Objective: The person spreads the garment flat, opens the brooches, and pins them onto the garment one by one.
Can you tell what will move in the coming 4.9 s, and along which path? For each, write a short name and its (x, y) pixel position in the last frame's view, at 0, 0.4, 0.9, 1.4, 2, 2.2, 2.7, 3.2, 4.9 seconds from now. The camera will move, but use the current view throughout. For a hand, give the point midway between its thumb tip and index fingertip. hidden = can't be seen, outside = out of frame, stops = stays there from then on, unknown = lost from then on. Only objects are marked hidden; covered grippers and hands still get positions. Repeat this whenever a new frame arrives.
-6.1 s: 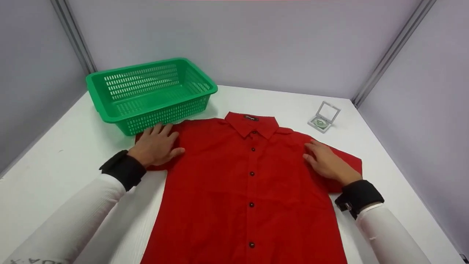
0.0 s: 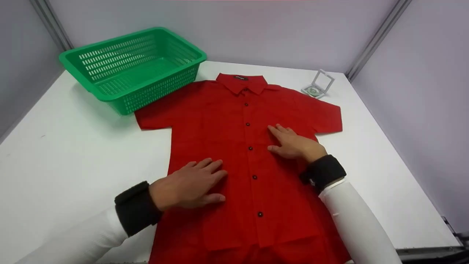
left hand: (224, 187) (235, 255) outside (220, 263) (190, 258) (184, 262) (177, 247) (178, 256) unknown
right hand: (268, 139) (260, 180) (236, 245) (238, 253) (279, 249) (299, 249) (290, 262) (331, 255) outside

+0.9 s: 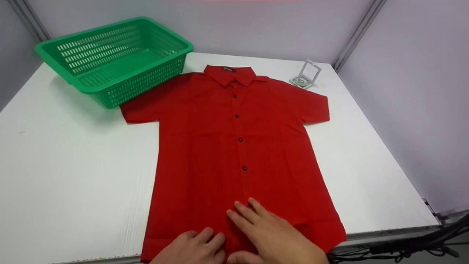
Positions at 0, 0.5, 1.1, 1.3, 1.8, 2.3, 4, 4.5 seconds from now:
left hand: outside (211, 251) (182, 248) (175, 252) (168, 237) (169, 246) unknown
right hand: (227, 234) (228, 241) (269, 235) (288, 234) (280, 247) (318, 238) (280, 253) unknown

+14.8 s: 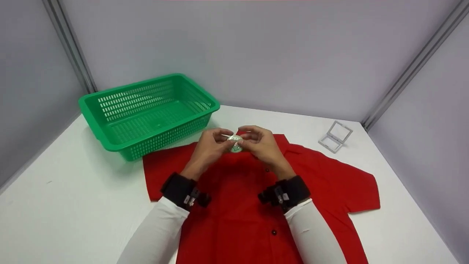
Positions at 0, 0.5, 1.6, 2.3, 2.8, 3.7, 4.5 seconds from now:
round green brooch: (235, 144) (236, 147) (235, 152) (235, 152) (238, 150) (232, 155) (232, 157)
left hand: (233, 137) (233, 141) (231, 146) (232, 147) (236, 153) (228, 157) (228, 161)
right hand: (237, 135) (235, 138) (235, 141) (235, 145) (237, 144) (239, 152) (237, 161)

